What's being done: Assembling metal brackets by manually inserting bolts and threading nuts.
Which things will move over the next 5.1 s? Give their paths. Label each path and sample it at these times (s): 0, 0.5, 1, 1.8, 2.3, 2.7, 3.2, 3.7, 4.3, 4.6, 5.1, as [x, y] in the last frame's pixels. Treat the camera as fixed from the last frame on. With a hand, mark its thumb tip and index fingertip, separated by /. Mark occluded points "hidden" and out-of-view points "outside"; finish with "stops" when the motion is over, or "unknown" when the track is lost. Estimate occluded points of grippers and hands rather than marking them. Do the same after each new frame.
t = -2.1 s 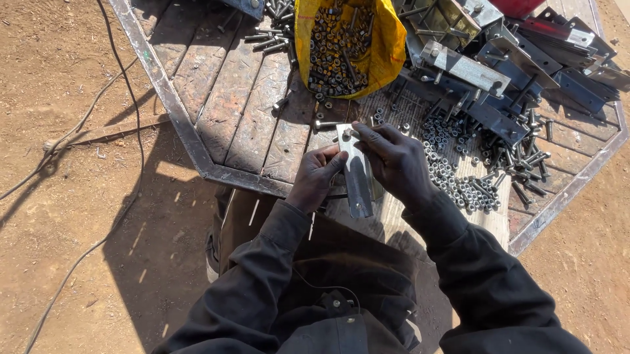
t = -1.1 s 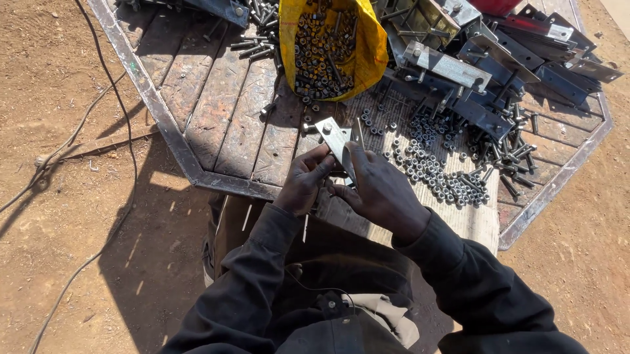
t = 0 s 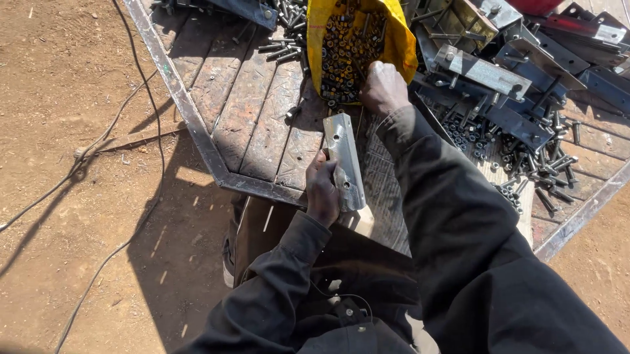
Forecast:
steel angle bracket: [344, 162] [337, 166] [337, 166] [353, 170] [342, 172] [346, 174] [364, 185] [362, 184] [370, 202] [364, 181] [349, 202]
steel hex bolt: [294, 110] [294, 110] [294, 110] [294, 110] [292, 104] [360, 31] [385, 138] [383, 148] [371, 147] [353, 153] [339, 175]
steel hex bolt: hidden hidden hidden hidden hidden hidden hidden hidden hidden [393, 177] [380, 226]
left hand: [335, 162]/[338, 164] [314, 144]/[336, 142] [316, 144]/[337, 144] [364, 164]/[367, 164] [344, 148]/[346, 156] [347, 152]/[350, 158] [371, 167]/[371, 153] [368, 164]/[371, 156] [374, 180]/[378, 162] [358, 163]/[361, 151] [342, 184]/[340, 169]
right hand: [370, 88]/[375, 81] [353, 86]/[357, 84] [376, 81]/[380, 79] [355, 35]/[380, 28] [296, 115]/[292, 100] [342, 40]/[354, 39] [384, 139]/[388, 133] [382, 141]/[385, 140] [361, 145]/[367, 141] [412, 163]/[399, 173] [373, 220]/[373, 216]

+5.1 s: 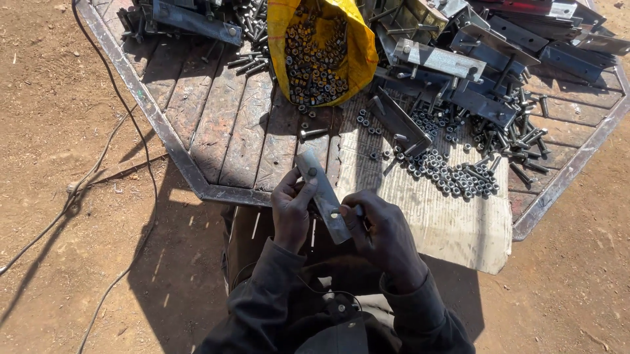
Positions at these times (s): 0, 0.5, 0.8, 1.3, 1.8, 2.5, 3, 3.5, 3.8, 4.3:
steel angle bracket: [324, 197] [298, 221] [301, 235] [298, 275] [351, 260] [371, 271] [362, 284] [339, 272] [330, 264] [319, 250]
steel hex bolt: [311, 172] [280, 207] [296, 235] [290, 254] [359, 233] [382, 243] [363, 257] [358, 249] hidden hidden
steel hex bolt: [346, 212] [330, 241] [321, 265] [308, 301] [348, 287] [362, 297] [378, 312] [361, 295] hidden hidden
steel hex bolt: [313, 133] [313, 133] [313, 133] [312, 133] hidden hidden [423, 261] [402, 270] [366, 312] hidden
steel hex bolt: hidden hidden hidden hidden hidden [463, 149] [389, 238] [341, 225] [324, 219] [311, 214]
left hand: [314, 180]/[312, 166] [289, 210]/[282, 195] [300, 231]/[295, 217] [289, 256]/[289, 237] [348, 238]/[348, 214] [373, 250]/[368, 227] [378, 269]/[359, 244] [353, 258]/[331, 240] [342, 246]/[321, 236] [326, 240]/[306, 229]
right hand: [339, 207]/[340, 204] [343, 243]/[347, 240] [329, 285]/[332, 263] [317, 136]/[313, 128] [473, 166]/[479, 152] [466, 159]/[474, 153] [389, 240]/[389, 234] [389, 268]/[387, 252] [373, 304]/[359, 286] [346, 326]/[330, 285]

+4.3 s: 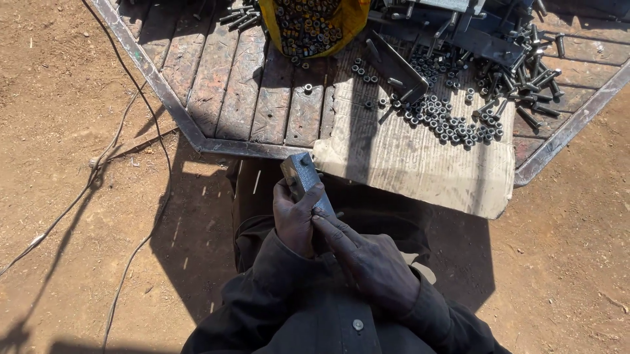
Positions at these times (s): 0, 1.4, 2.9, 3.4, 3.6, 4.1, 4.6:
steel angle bracket: [310, 192] [314, 205] [319, 216] [323, 214] [326, 212] [326, 228] [318, 226]
steel hex bolt: hidden hidden [332, 183] [340, 185] [342, 183] [344, 193] [335, 189]
steel hex bolt: hidden [337, 216] [341, 236] [349, 236] [353, 233] [350, 246] [351, 246]
steel hex bolt: hidden [331, 240] [328, 256] [332, 256] [338, 254] [333, 271] [329, 272]
steel hex bolt: [304, 160] [304, 162] [314, 172] [315, 169] [317, 167] [324, 185] [306, 180]
steel hex nut: [308, 88] [308, 88] hidden [349, 180] [354, 183] [356, 191] [350, 186]
left hand: [318, 185]/[300, 177] [324, 183]/[304, 176] [342, 207]/[321, 188] [307, 165]/[337, 170] [309, 168]/[342, 170] [307, 183]/[340, 188] [288, 177]/[317, 183]
right hand: [336, 260]/[318, 219] [371, 109]/[375, 102] [363, 96]/[367, 105] [352, 180]/[344, 177] [355, 185]/[347, 177] [354, 182]/[343, 194] [374, 185]/[352, 208]

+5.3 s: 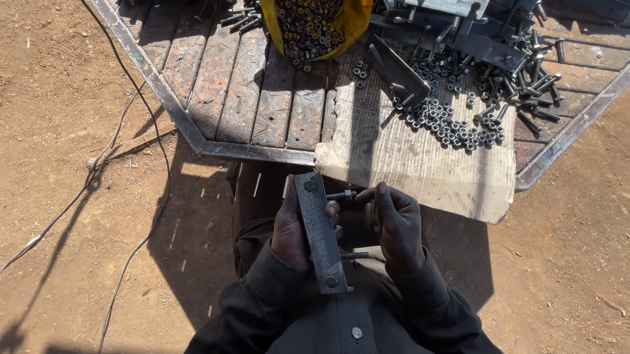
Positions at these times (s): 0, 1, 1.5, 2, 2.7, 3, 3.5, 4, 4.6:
steel angle bracket: [320, 233] [321, 231] [327, 228] [331, 227] [331, 223] [337, 221] [327, 222] [319, 219] [317, 205]
steel hex bolt: [337, 197] [337, 194] [342, 192] [346, 192] [344, 189] [350, 187] [339, 187] [333, 188] hidden
steel hex bolt: [353, 256] [351, 247] [354, 248] [358, 245] [356, 241] [361, 239] [351, 238] [347, 239] hidden
steel hex bolt: [331, 281] [331, 275] [335, 274] [338, 271] [338, 266] [345, 265] [335, 265] [334, 249] [333, 232]
steel hex bolt: [309, 185] [312, 184] [320, 182] [325, 182] [325, 179] [332, 176] [320, 177] [312, 179] [299, 166]
steel hex nut: [348, 195] [347, 192] [352, 191] [355, 190] [348, 186] [350, 185] [340, 185] [335, 185] [321, 180]
left hand: [290, 178]/[319, 189] [290, 177]/[324, 191] [298, 174]/[326, 189] [303, 173]/[333, 188] [302, 170]/[339, 179] [307, 170]/[335, 177] [298, 170]/[335, 180] [290, 171]/[324, 171] [291, 180]/[315, 175]

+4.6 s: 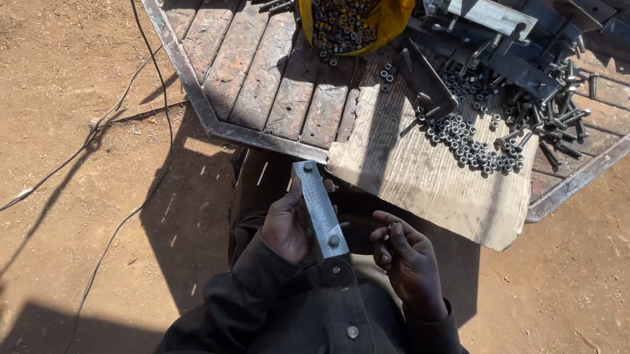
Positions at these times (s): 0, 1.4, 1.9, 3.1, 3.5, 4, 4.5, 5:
steel hex bolt: [333, 240] [324, 250] [321, 248] [315, 247] [318, 249] [315, 249] stops
steel hex nut: [330, 186] [343, 176] stops
steel hex nut: [388, 234] [370, 233] [369, 235] [369, 239] [370, 243] [358, 240] [351, 236] [354, 237]
left hand: [298, 180]/[323, 178] [294, 172]/[325, 181] [292, 171]/[318, 185] [294, 168]/[314, 191] [302, 171]/[317, 198] [296, 170]/[328, 180] [291, 167]/[315, 185] [297, 168]/[313, 195]
right hand: [397, 225]/[377, 215] [364, 235]/[371, 223] [366, 231]/[368, 221] [400, 243]/[374, 240] [399, 242]/[373, 233] [392, 241]/[366, 247] outside outside

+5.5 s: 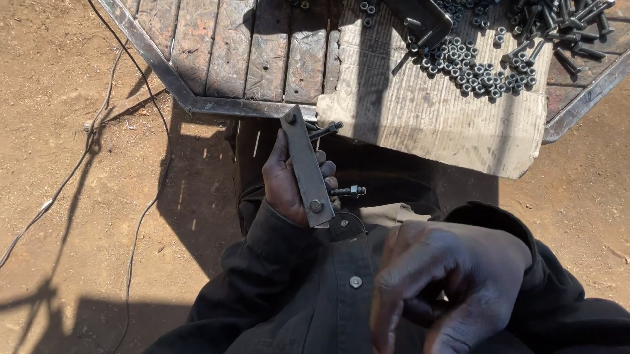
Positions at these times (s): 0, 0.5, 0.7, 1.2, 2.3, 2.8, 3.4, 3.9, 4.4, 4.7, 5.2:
steel angle bracket: [306, 167] [309, 166] [308, 167] [319, 174] [319, 135] [334, 143] [330, 141] [339, 141] [344, 137] [305, 121] [287, 124]
steel hex bolt: [322, 132] [325, 132] [324, 133] [334, 137] [328, 89] [344, 101] [334, 96] [338, 114] [330, 104] [288, 91] [269, 94]
steel hex bolt: [344, 193] [345, 193] [345, 193] [351, 197] [356, 150] [353, 151] [339, 151] [348, 156] [351, 145] [316, 132] [300, 137]
steel hex bolt: [316, 206] [318, 207] [317, 207] [327, 212] [332, 174] [355, 172] [345, 180] [351, 184] [357, 173] [325, 158] [309, 162]
steel hex bolt: [290, 118] [292, 117] [291, 119] [304, 120] [303, 81] [328, 94] [320, 87] [332, 85] [339, 81] [293, 62] [269, 67]
steel hex nut: [333, 127] [336, 127] [334, 128] [344, 134] [339, 78] [355, 92] [341, 87] [341, 117] [318, 106] [275, 97] [255, 101]
steel hex nut: [354, 191] [357, 193] [355, 193] [361, 197] [369, 144] [362, 139] [341, 141] [351, 149] [351, 132] [314, 122] [297, 127]
steel hex nut: hidden hidden hidden hidden hidden [375, 165] [369, 179] [370, 179] [379, 165] [397, 153] [408, 162]
left hand: [279, 132]/[311, 146] [280, 131]/[311, 152] [279, 131]/[309, 149] [289, 131]/[317, 151] [326, 106]/[333, 113] [342, 143]/[343, 135] [339, 131]/[339, 133] [349, 134]/[349, 133] [353, 127]/[353, 123] [319, 115]/[315, 111] [300, 118]/[296, 110]
right hand: outside/[384, 353] outside [437, 318]/[394, 310] [426, 166]/[406, 152] [357, 172]/[350, 171] [371, 171]/[366, 160] [366, 184]/[365, 169] [372, 170]/[372, 187] [386, 150]/[371, 153] [398, 147]/[385, 160] [411, 162]/[406, 143]

